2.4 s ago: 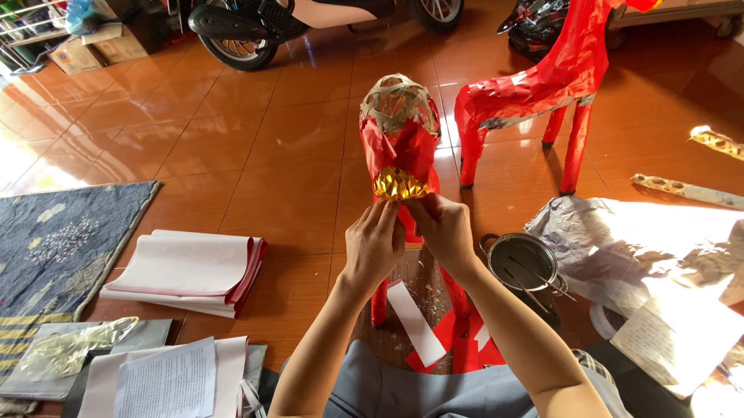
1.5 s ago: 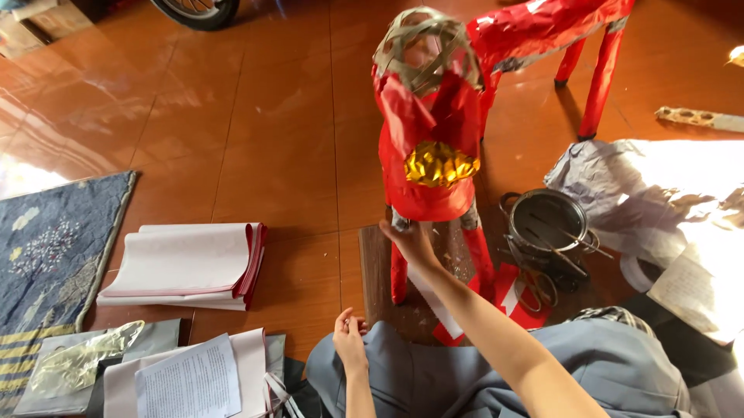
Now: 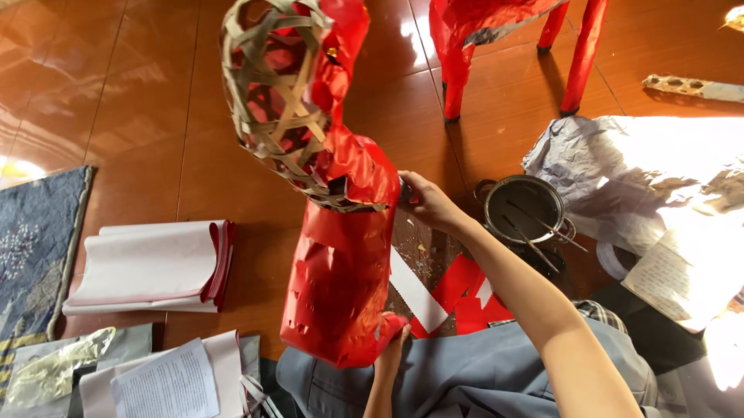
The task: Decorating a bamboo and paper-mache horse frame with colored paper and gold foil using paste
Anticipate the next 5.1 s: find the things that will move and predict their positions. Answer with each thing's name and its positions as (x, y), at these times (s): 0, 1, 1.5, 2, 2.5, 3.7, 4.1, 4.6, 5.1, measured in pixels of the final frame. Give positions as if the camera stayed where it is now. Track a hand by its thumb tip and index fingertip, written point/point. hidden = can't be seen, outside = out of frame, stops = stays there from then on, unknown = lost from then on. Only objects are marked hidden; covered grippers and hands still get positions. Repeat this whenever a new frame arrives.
red paper horse with exposed bamboo head: (339, 197) (343, 213) (353, 224) stops
white-backed red paper strip: (416, 290) (406, 281) (422, 280) (434, 295) (431, 291) (440, 300) (437, 290) (437, 302) (435, 302)
thin paste stick: (529, 244) (529, 244) (529, 244) (514, 245) (500, 247) (457, 305) (491, 338) (452, 289) (446, 278)
left hand: (408, 324)/(393, 315) (413, 333)/(407, 342) (436, 300)/(439, 296) (437, 315)/(440, 310) (437, 317)/(436, 307) (448, 322)/(449, 315) (444, 317)/(448, 311) (446, 327)/(451, 322) (444, 328)/(449, 324)
right hand: (396, 206)/(388, 182) (421, 296)/(428, 296) (449, 311)/(450, 305) (531, 260)/(525, 241) (504, 261)/(495, 256) (489, 325)/(470, 314) (524, 370)/(505, 349) (483, 319)/(471, 299) (470, 304)/(455, 285)

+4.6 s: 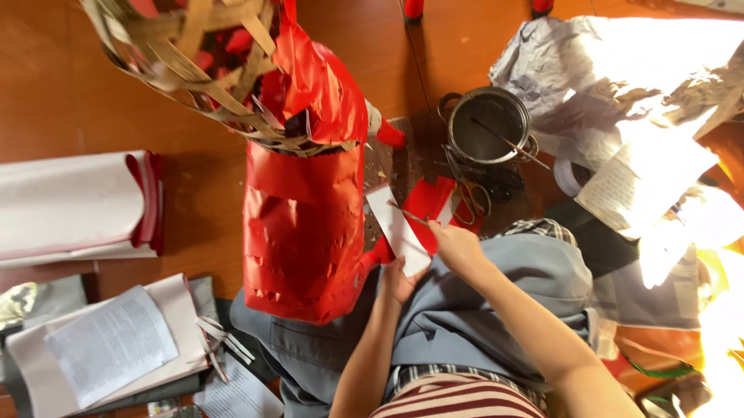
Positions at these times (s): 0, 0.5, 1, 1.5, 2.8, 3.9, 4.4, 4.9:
red paper horse with exposed bamboo head: (300, 151) (300, 151) (300, 151) (300, 151) (300, 151) (276, 142) (268, 144) (268, 136)
white-backed red paper strip: (398, 230) (395, 229) (397, 231) (412, 237) (281, 220) (276, 170) hidden hidden
thin paste stick: (413, 216) (408, 205) (431, 189) (490, 167) stops
left hand: (407, 253)/(412, 248) (405, 254)/(409, 249) (407, 254)/(411, 249) (404, 245)/(417, 239) (177, 166)/(204, 174) (235, 86)/(251, 76) (240, 96)/(248, 75) (244, 104)/(259, 87)
right hand: (444, 243)/(432, 225) (431, 229)/(416, 211) (454, 212)/(446, 197) (433, 225)/(431, 205) (342, 191)/(341, 187) (303, 143)/(307, 56) (313, 136)/(307, 67) (347, 127)/(342, 73)

